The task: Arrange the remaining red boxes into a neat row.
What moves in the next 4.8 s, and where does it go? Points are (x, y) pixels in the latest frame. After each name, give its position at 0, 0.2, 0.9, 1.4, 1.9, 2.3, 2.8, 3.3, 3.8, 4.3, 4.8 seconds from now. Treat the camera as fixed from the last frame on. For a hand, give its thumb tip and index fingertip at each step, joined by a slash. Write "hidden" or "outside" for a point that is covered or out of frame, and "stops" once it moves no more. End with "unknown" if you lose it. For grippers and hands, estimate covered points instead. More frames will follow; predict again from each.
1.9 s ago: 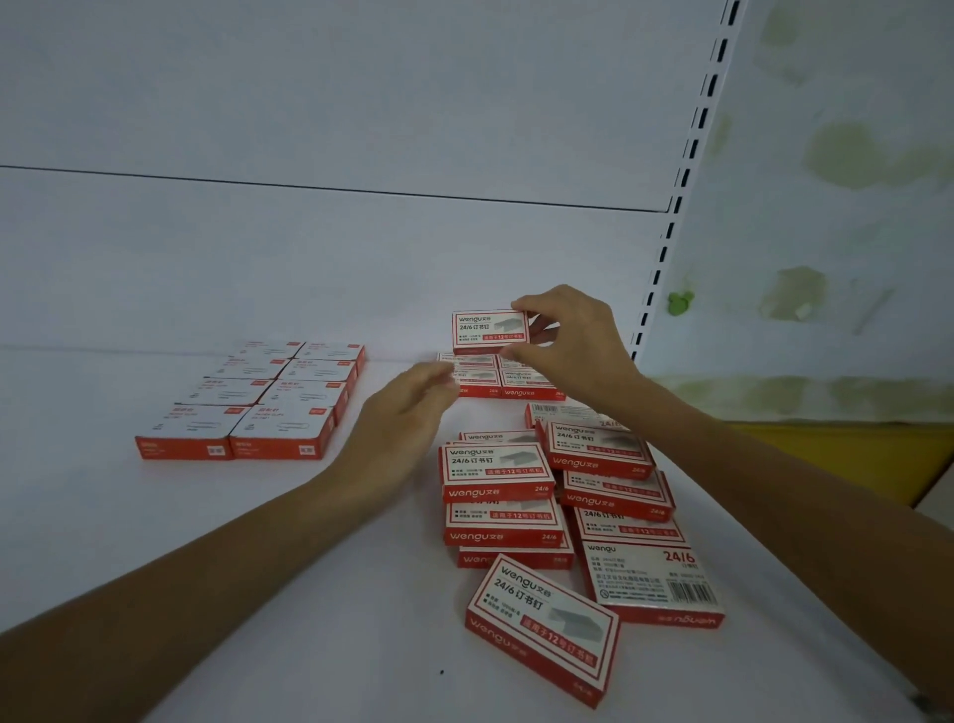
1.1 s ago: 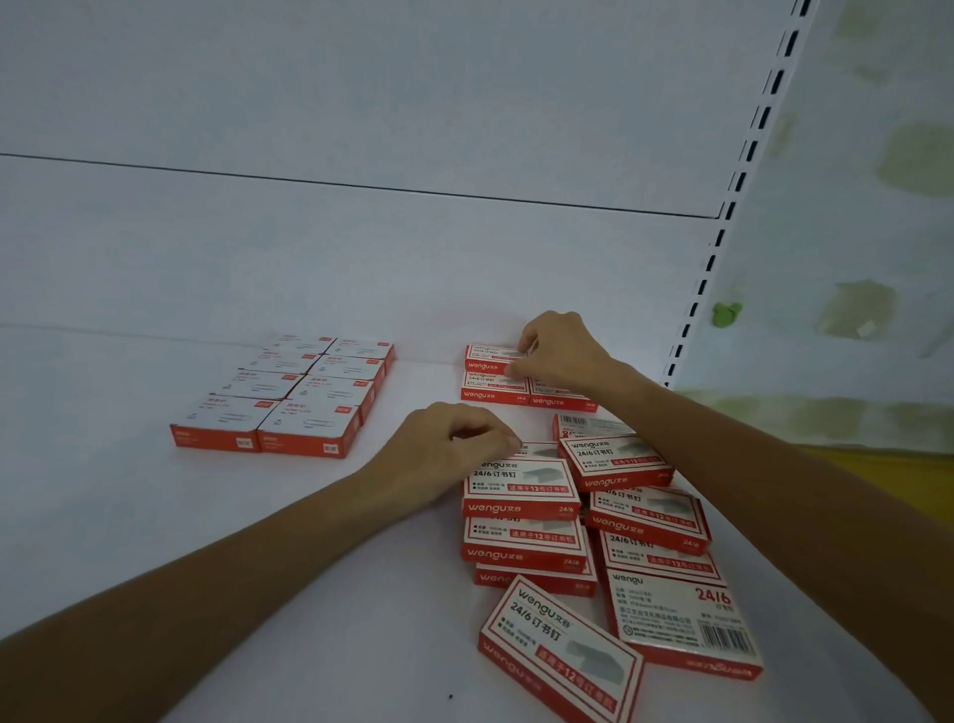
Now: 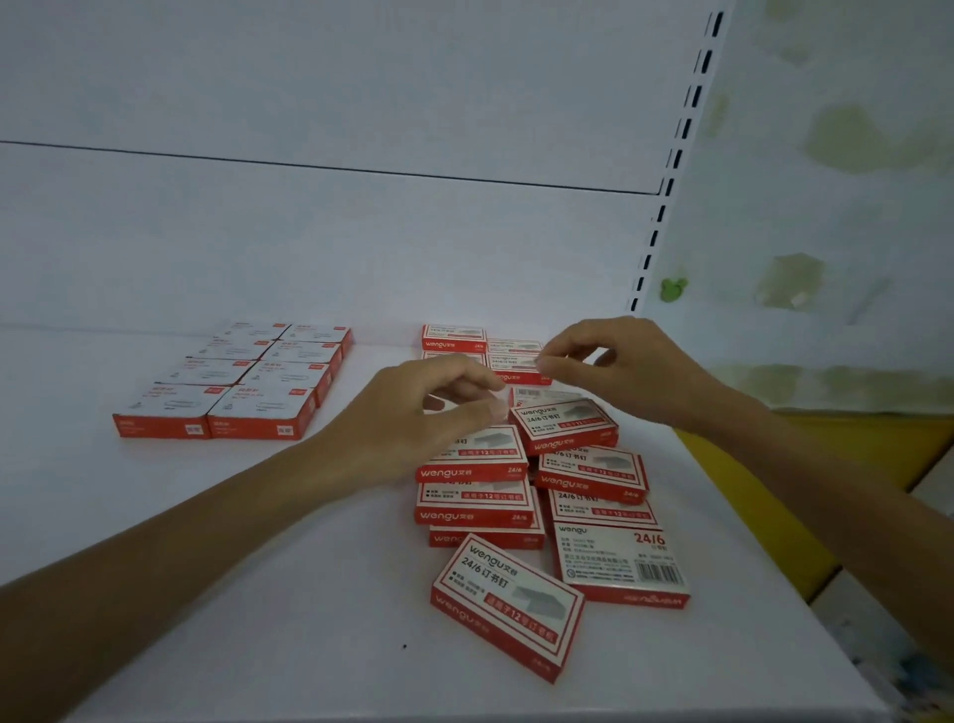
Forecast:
red and white staple box: (563, 423) (570, 423) (536, 335) (539, 289) (540, 312) (516, 342) stops
red and white staple box: (473, 453) (473, 453) (473, 453) (473, 453) (473, 453) (473, 454) (470, 453) (483, 439) (471, 412) (462, 336) (462, 325)
left hand: (510, 397)/(516, 390) (528, 435)/(543, 423) (507, 400)/(506, 319) (504, 344)/(508, 274) (513, 410)/(534, 395) (498, 400)/(518, 414) (481, 417)/(513, 424) (457, 424)/(449, 399) (443, 421)/(448, 368) (452, 425)/(435, 322) (455, 418)/(427, 313)
right hand: (532, 359)/(528, 363) (590, 444)/(565, 400) (549, 356)/(558, 292) (546, 322)/(562, 258) (551, 329)/(562, 285) (530, 343)/(535, 340) (523, 341)/(534, 338) (501, 353)/(499, 362) (487, 430)/(476, 383) (485, 359)/(494, 290) (481, 346)/(484, 277)

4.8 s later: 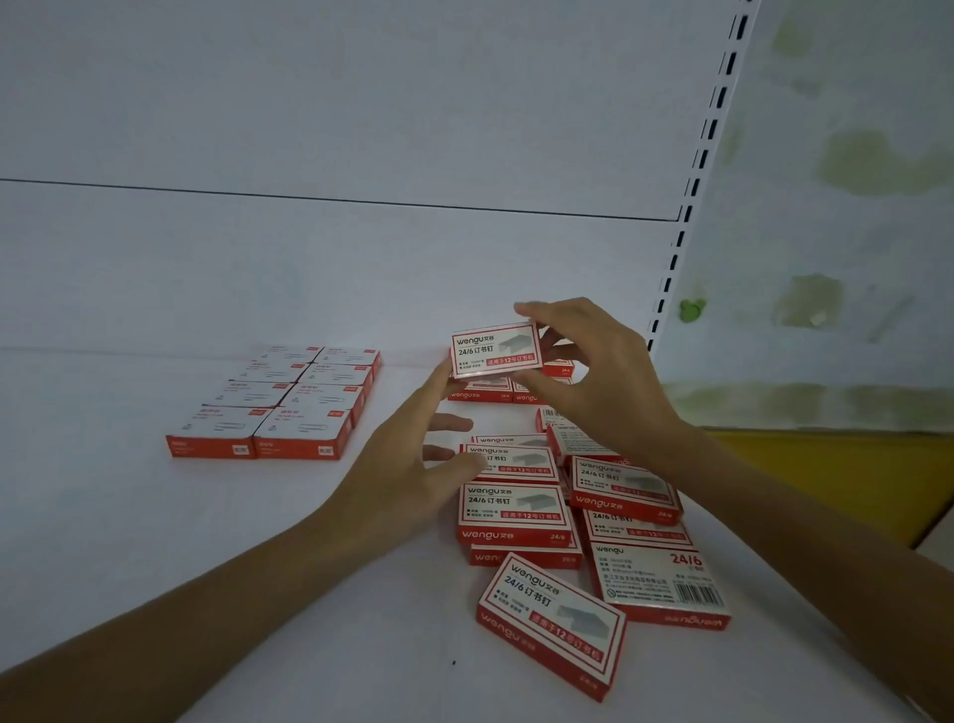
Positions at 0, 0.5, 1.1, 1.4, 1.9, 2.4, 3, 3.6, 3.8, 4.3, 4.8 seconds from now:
red and white staple box: (496, 350) (500, 341) (480, 370) stops
red and white staple box: (511, 462) (511, 462) (511, 462) (510, 462) (505, 461) (479, 422) (525, 389) (557, 355) (553, 378) stops
left hand: (489, 439)/(460, 339) (488, 438)/(477, 364) (490, 447)/(501, 425) (491, 449)/(500, 428) (496, 452)/(491, 436) (457, 407)/(431, 388) (528, 468)/(508, 381) (525, 478)/(518, 424) (521, 482)/(516, 429) (531, 485)/(517, 434) (523, 468)/(534, 431)
right hand: (511, 370)/(514, 304) (510, 355)/(515, 313) (492, 377)/(493, 361) (488, 378)/(493, 367) (496, 373)/(493, 351) (495, 451)/(491, 380) (541, 410)/(544, 351) (572, 373)/(580, 326) (569, 385)/(570, 351) (554, 383)/(554, 361) (572, 366)/(568, 356)

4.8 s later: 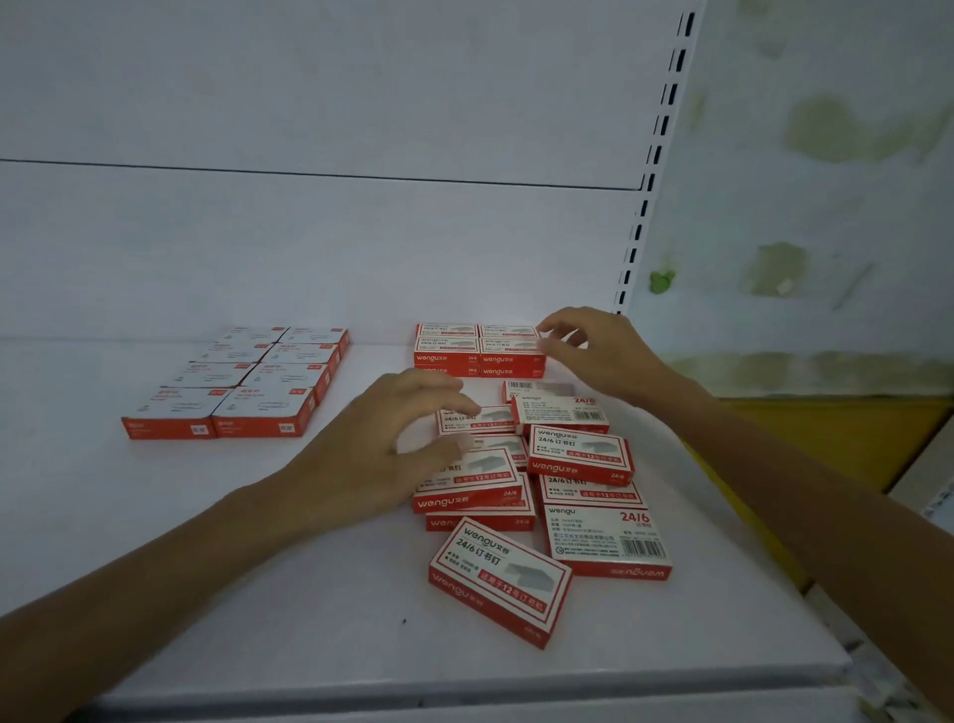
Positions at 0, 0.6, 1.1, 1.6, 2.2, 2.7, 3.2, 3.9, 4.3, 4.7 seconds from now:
red and white staple box: (560, 413) (563, 412) (532, 405) (481, 366) (457, 344) (443, 332) (462, 384) (444, 379) stops
left hand: (478, 437)/(492, 402) (533, 423)/(548, 393) (511, 410)/(520, 377) (447, 350)/(452, 373) (410, 354)/(414, 318) (428, 392)/(404, 291) (444, 420)/(452, 405) (449, 431)/(454, 397) (447, 433)/(454, 401) (448, 440)/(458, 395)
right hand: (536, 339)/(534, 329) (569, 414)/(562, 397) (536, 369)/(520, 392) (488, 379)/(479, 324) (465, 373)/(471, 310) (459, 354)/(464, 293) (470, 391)/(475, 355) (452, 382)/(459, 362) (453, 388)/(476, 375) (483, 407)/(480, 413)

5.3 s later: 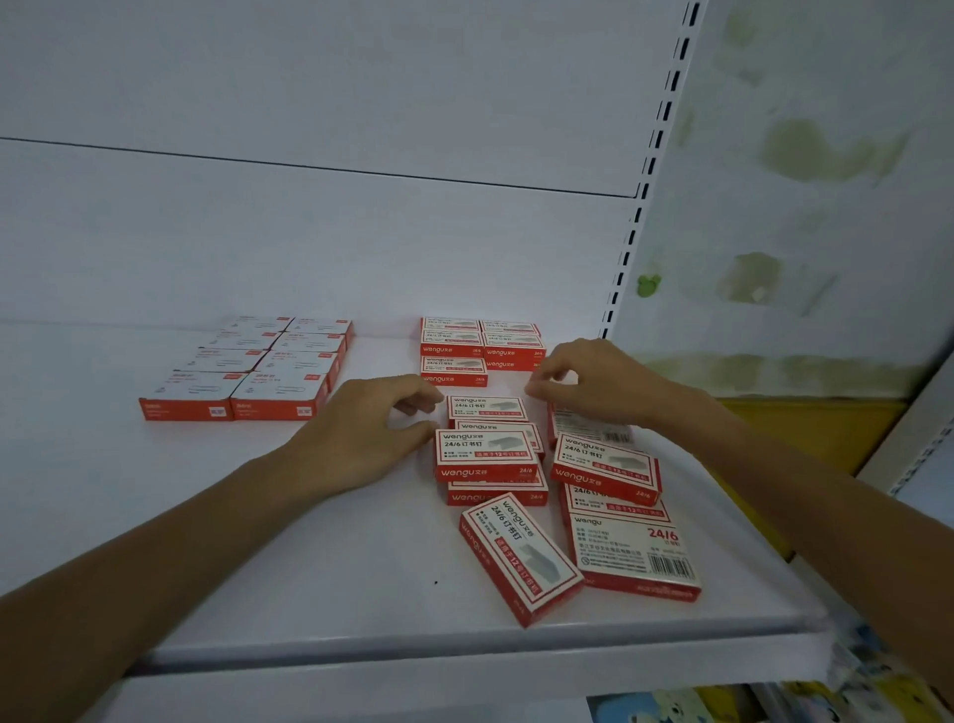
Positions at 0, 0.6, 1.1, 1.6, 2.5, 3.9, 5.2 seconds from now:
red and white staple box: (487, 408) (485, 399) (505, 325) (506, 326) (527, 373) (515, 372) hidden
red and white staple box: (486, 453) (486, 453) (486, 453) (486, 453) (487, 452) (473, 430) (428, 350)
left hand: (444, 417)/(449, 390) (431, 401)/(457, 373) (462, 375)/(468, 320) (470, 375)/(489, 317) (487, 421)/(502, 418) (470, 393)/(482, 405) (409, 327)/(419, 323)
right hand: (520, 387)/(522, 390) (491, 409)/(483, 377) (518, 348)/(525, 298) (516, 352)/(525, 301) (532, 376)/(539, 355) (523, 369)/(538, 367) (453, 368)/(444, 322)

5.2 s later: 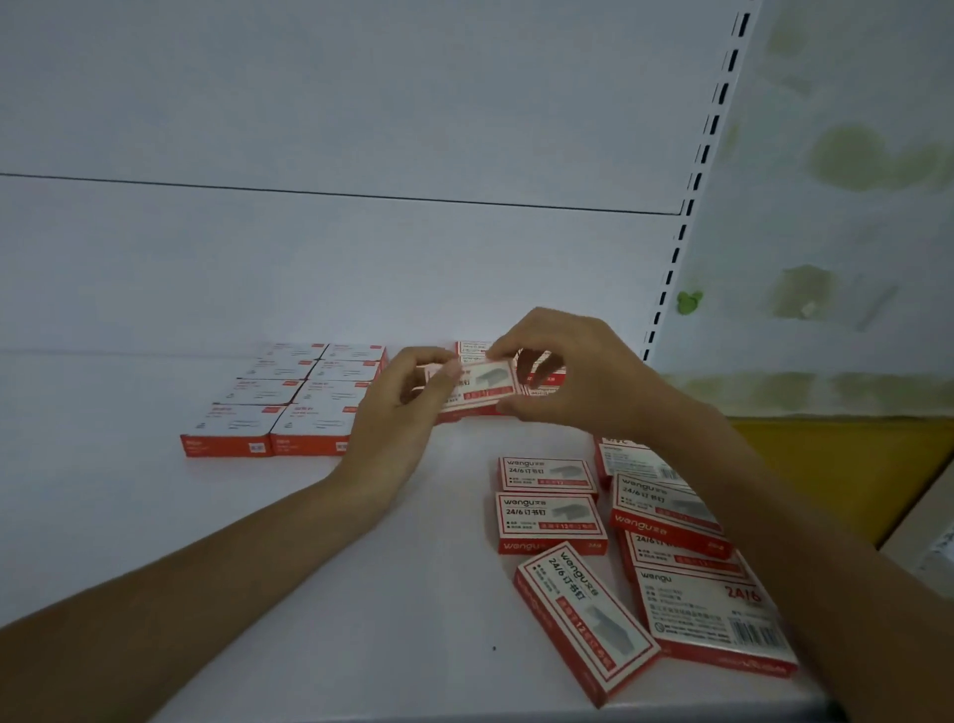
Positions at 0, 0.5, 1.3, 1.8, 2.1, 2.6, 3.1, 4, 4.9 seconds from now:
red and white staple box: (474, 386) (501, 336) (497, 370) (493, 387) stops
red and white staple box: (547, 477) (547, 477) (547, 477) (547, 477) (547, 477) (550, 475) (516, 430) (515, 340) (561, 388)
left hand: (452, 358)/(461, 355) (480, 405)/(477, 330) (488, 418)/(485, 361) (488, 430)/(480, 370) (490, 439)/(475, 366) (553, 477)/(547, 438) (512, 442)/(515, 396) (510, 422)/(492, 331) (502, 456)/(511, 420)
right hand: (498, 402)/(487, 353) (523, 361)/(530, 306) (515, 376)/(510, 354) (515, 393)/(505, 371) (516, 389)/(504, 373) (513, 374)/(515, 345) (519, 350)/(514, 348) (530, 360)/(541, 313) (569, 401)/(573, 371)

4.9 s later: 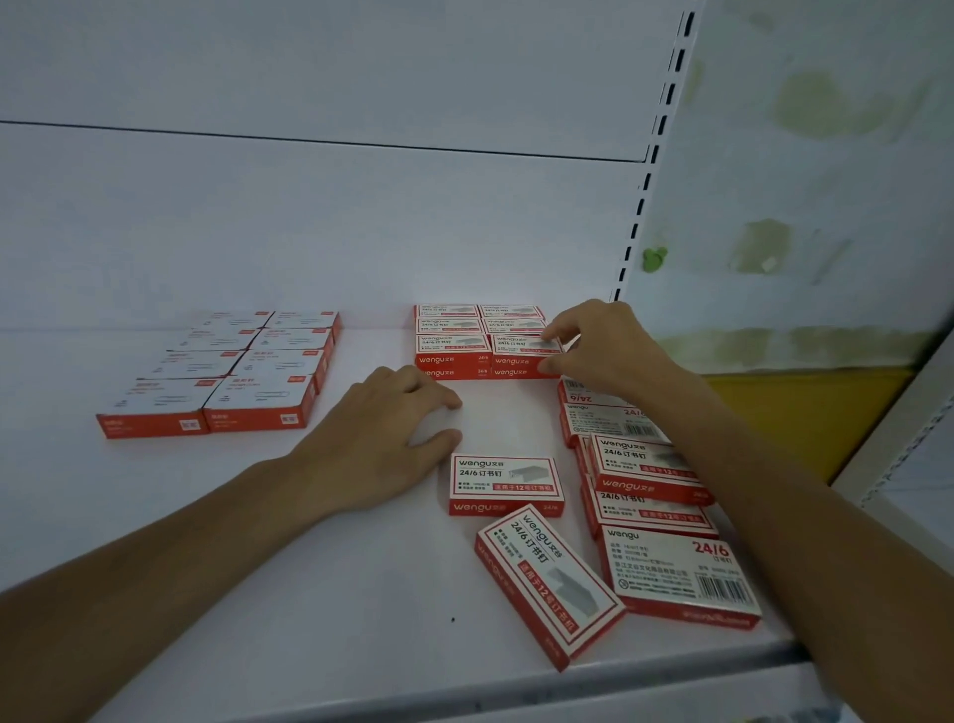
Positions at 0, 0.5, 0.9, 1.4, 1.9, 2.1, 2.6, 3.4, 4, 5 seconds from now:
red and white staple box: (505, 484) (505, 484) (508, 490) (481, 420) (483, 360) (482, 363) (468, 422) (456, 390) stops
left hand: (464, 420)/(473, 384) (461, 421)/(464, 389) (487, 495)/(480, 445) (456, 443)/(426, 368) (474, 460)/(436, 342) (471, 467)/(441, 350) (455, 464)/(425, 416) (455, 464)/(423, 425) (453, 465)/(422, 427) (521, 587)/(533, 514)
right hand: (534, 361)/(537, 331) (526, 358)/(533, 333) (519, 370)/(521, 352) (499, 425)/(491, 361) (499, 383)/(508, 320) (500, 384)/(507, 320) (486, 421)/(497, 390) (480, 393)/(487, 374) (476, 392)/(485, 378) (517, 339)/(519, 356)

